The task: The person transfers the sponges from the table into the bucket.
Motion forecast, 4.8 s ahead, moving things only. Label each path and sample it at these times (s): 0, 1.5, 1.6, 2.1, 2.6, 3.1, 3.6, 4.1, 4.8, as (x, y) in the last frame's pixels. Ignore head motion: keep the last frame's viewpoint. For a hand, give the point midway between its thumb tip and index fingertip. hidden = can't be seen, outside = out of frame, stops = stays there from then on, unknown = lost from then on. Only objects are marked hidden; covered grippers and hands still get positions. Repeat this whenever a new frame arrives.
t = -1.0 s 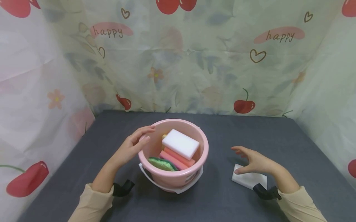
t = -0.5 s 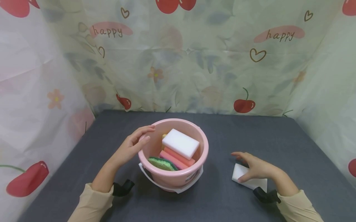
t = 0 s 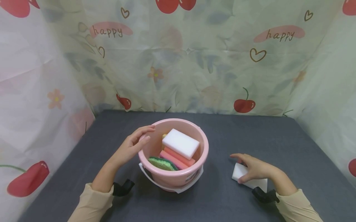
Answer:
white rectangular sponge: (249, 177) (242, 162) (242, 161) (238, 156) (236, 150) (234, 146) (232, 140) (227, 137) (214, 134)
right hand: (231, 166) (228, 150) (228, 149) (227, 144) (226, 138) (224, 133) (223, 129) (219, 125) (204, 123)

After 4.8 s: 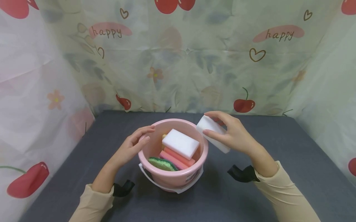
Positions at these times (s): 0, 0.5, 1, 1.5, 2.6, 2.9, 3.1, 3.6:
white rectangular sponge: (214, 134) (201, 135) (191, 139) (182, 142) (169, 153) (167, 155) stops
right hand: (204, 123) (192, 126) (181, 130) (173, 134) (159, 148) (157, 150) (157, 151) (167, 144)

